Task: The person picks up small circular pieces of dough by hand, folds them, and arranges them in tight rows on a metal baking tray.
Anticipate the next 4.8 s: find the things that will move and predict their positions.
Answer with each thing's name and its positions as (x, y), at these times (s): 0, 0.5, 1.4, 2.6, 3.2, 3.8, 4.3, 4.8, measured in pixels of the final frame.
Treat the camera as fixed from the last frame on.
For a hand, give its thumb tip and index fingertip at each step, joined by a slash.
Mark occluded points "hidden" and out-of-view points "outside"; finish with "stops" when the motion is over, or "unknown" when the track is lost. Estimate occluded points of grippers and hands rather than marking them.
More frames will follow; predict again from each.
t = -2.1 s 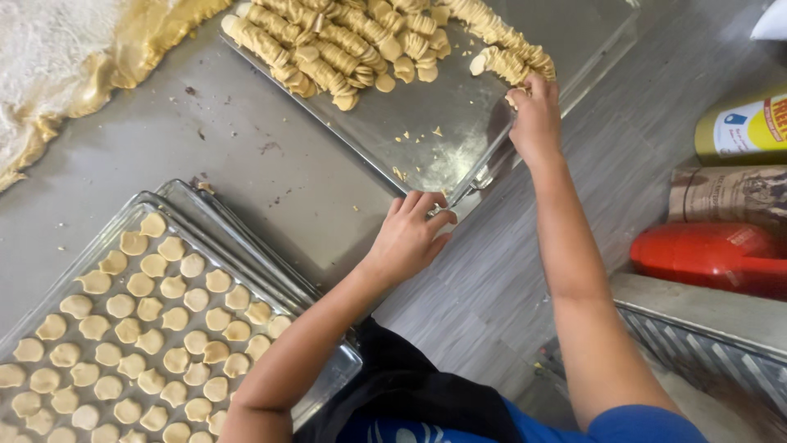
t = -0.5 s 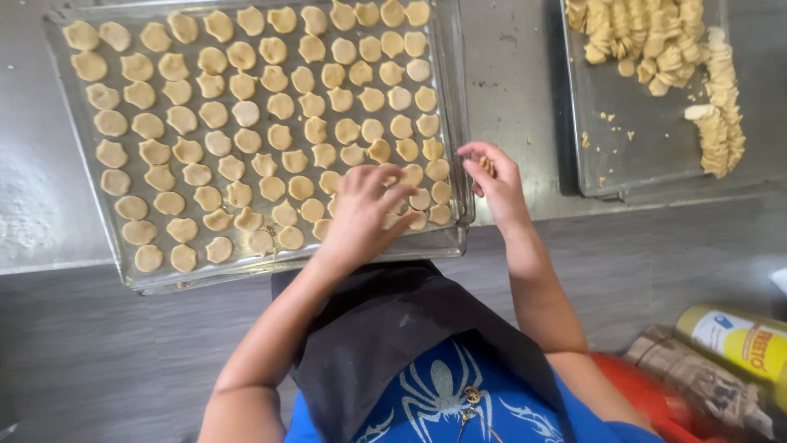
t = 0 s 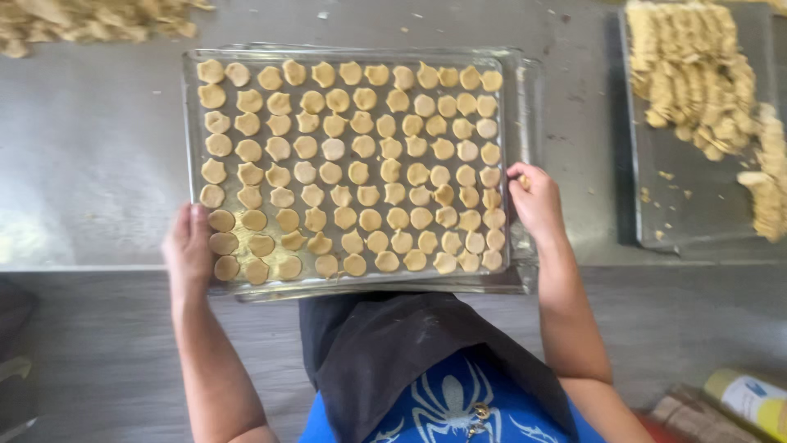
metal baking tray filled with dough rounds: (349, 169) (273, 186) (241, 210) (117, 164) (85, 140) stops
small stack of dough rounds: (524, 182) (452, 134) (340, 36) (359, 75) (340, 52) (274, 25) stops
stack of dough rounds: hidden hidden hidden hidden hidden hidden (691, 103) (667, 94)
left hand: (196, 206)/(194, 203) (95, 288)/(108, 275) (234, 360)/(236, 348) outside (249, 92)/(245, 65) (351, 67)/(349, 29) (587, 123)/(608, 100) (627, 128)/(650, 107)
right hand: (513, 179)/(511, 168) (438, 141)/(432, 131) (327, 58)/(326, 52) (349, 73)/(347, 60) (328, 45)/(327, 33) (422, 61)/(436, 38) (659, 123)/(692, 89) (663, 116)/(667, 82)

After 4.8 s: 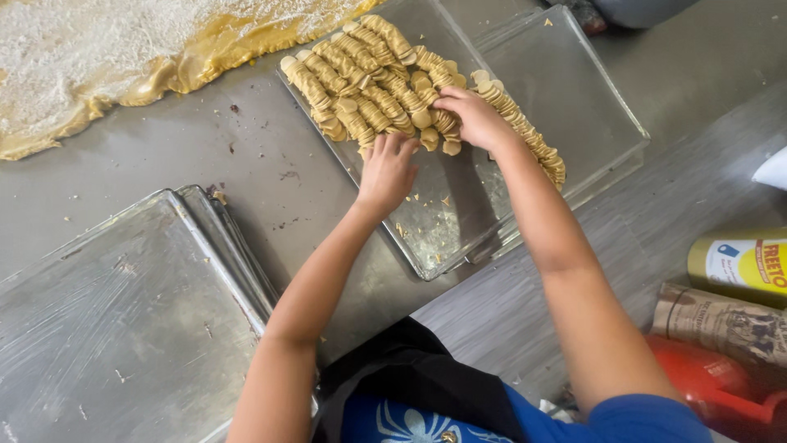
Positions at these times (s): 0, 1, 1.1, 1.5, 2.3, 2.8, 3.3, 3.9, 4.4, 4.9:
stack of dough rounds: (443, 111) (478, 114) (462, 117) (282, 199) (175, 237) (205, 213) (243, 184) (275, 176) (273, 178) (281, 168)
few dough rounds: (391, 133) (437, 101) (406, 106) (163, 230) (166, 233) (168, 234) (192, 218) (227, 200) (241, 192) (254, 184)
left hand: (412, 167)/(416, 143) (443, 109)/(441, 91) (411, 108)/(416, 89) (183, 222)/(173, 217) (144, 253)/(135, 254) (181, 238)/(166, 228) (203, 218)/(192, 208) (231, 208)/(222, 199) (245, 196)/(237, 191) (261, 188)/(251, 181)
right hand: (454, 129)/(435, 102) (484, 115)/(476, 105) (464, 118)/(459, 106) (282, 206)/(271, 189) (177, 244)/(167, 231) (200, 219)/(195, 206) (241, 197)/(230, 186) (267, 186)/(261, 172) (273, 181)/(265, 168) (281, 171)/(273, 159)

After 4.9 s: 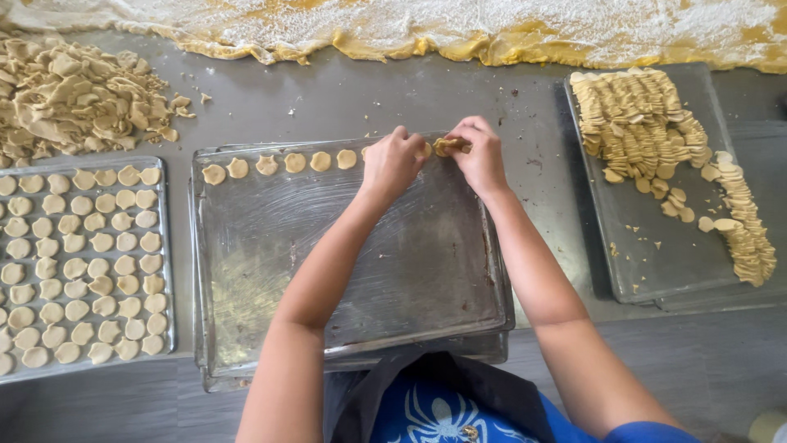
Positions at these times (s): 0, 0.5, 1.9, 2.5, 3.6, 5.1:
stack of dough rounds: (450, 145) (460, 138) (318, 205) (302, 205) (370, 175) (399, 177)
left hand: (424, 157)/(419, 147) (425, 159)/(419, 142) (270, 209)/(264, 196) (278, 178)/(315, 170) (343, 186)/(339, 171) (355, 186)/(350, 168)
right hand: (447, 148)/(447, 135) (452, 136)/(453, 128) (319, 212)/(317, 193) (290, 215)/(294, 194) (360, 177)/(364, 164) (391, 179)/(394, 165)

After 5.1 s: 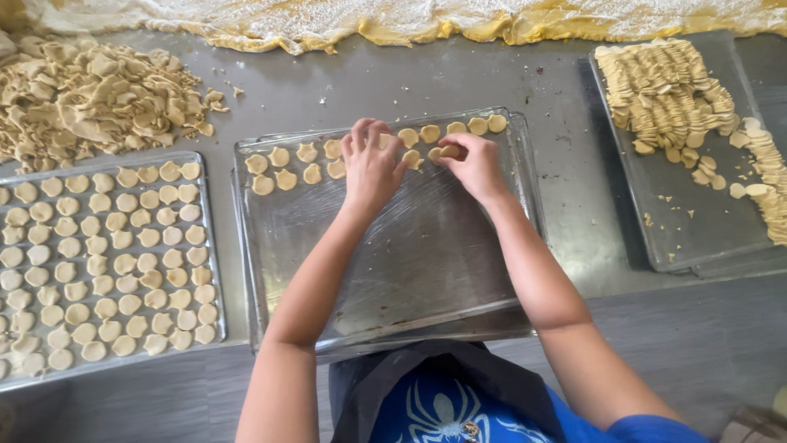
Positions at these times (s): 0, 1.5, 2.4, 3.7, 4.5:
handful of dough rounds: hidden (764, 216) (679, 214) (543, 197) (462, 249)
left hand: (405, 165)/(400, 146) (657, 204)/(676, 184) (675, 202)/(666, 186) (511, 220)/(503, 204) (405, 266)/(398, 252)
right hand: (438, 156)/(441, 141) (737, 231)/(720, 197) (677, 210)/(668, 193) (536, 195)/(533, 190) (448, 256)/(447, 244)

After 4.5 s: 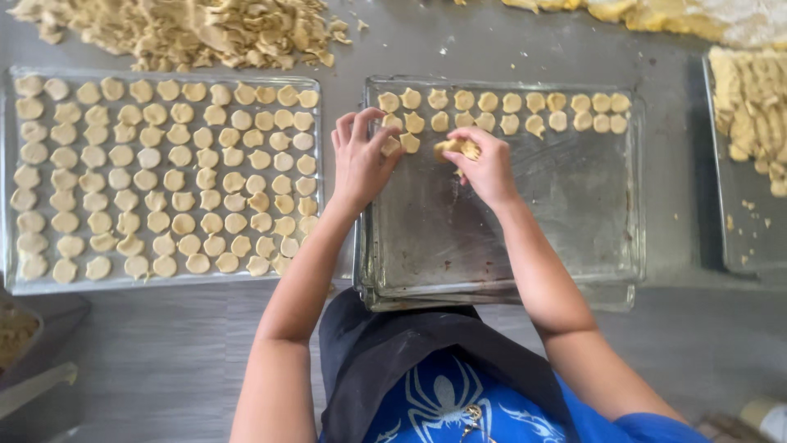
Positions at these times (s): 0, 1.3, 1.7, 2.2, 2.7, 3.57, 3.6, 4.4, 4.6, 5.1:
handful of dough rounds: (460, 149) (489, 135) (516, 129) (496, 125) (512, 124) (517, 116) (517, 119) (529, 113) (556, 99) (473, 106)
left hand: (401, 153)/(396, 133) (473, 143)/(472, 129) (447, 133)/(443, 122) (481, 138)/(484, 117) (480, 140)/(482, 115) (473, 132)/(475, 115) (473, 132)/(475, 115) (512, 124)/(511, 111) (527, 119)/(523, 106) (442, 109)/(441, 100)
right hand: (445, 154)/(446, 141) (485, 136)/(486, 126) (505, 133)/(520, 115) (491, 132)/(493, 109) (507, 129)/(506, 111) (507, 125)/(505, 110) (510, 125)/(508, 110) (535, 115)/(535, 105) (559, 102)/(562, 92) (479, 108)/(478, 98)

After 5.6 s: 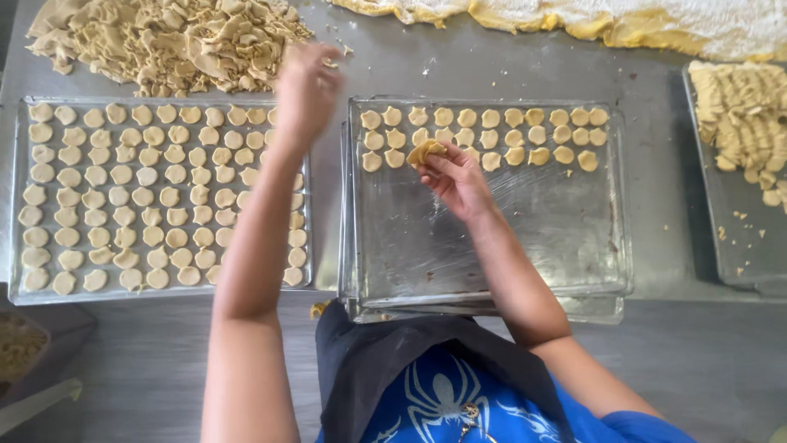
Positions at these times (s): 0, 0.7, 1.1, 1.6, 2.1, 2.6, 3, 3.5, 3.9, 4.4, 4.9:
handful of dough rounds: (427, 154) (450, 179) (479, 178) (497, 179) (484, 173) hidden hidden hidden hidden hidden hidden
left hand: (340, 80)/(337, 54) (434, 184)/(438, 170) (465, 192)/(468, 170) (468, 185)/(466, 172) (456, 185)/(457, 179) (470, 187)/(473, 178) (542, 208)/(549, 202) (671, 249)/(675, 246) (723, 242)/(738, 234) (699, 245)/(716, 228) (686, 245)/(688, 233)
right hand: (433, 157)/(427, 147) (456, 178)/(458, 169) (482, 175)/(487, 169) (501, 176)/(508, 175) (488, 172)/(499, 170) (486, 173)/(492, 164) (572, 198)/(574, 187) (737, 268)/(748, 246) (772, 254)/(755, 222) (745, 256)/(723, 238) (740, 238)/(727, 215)

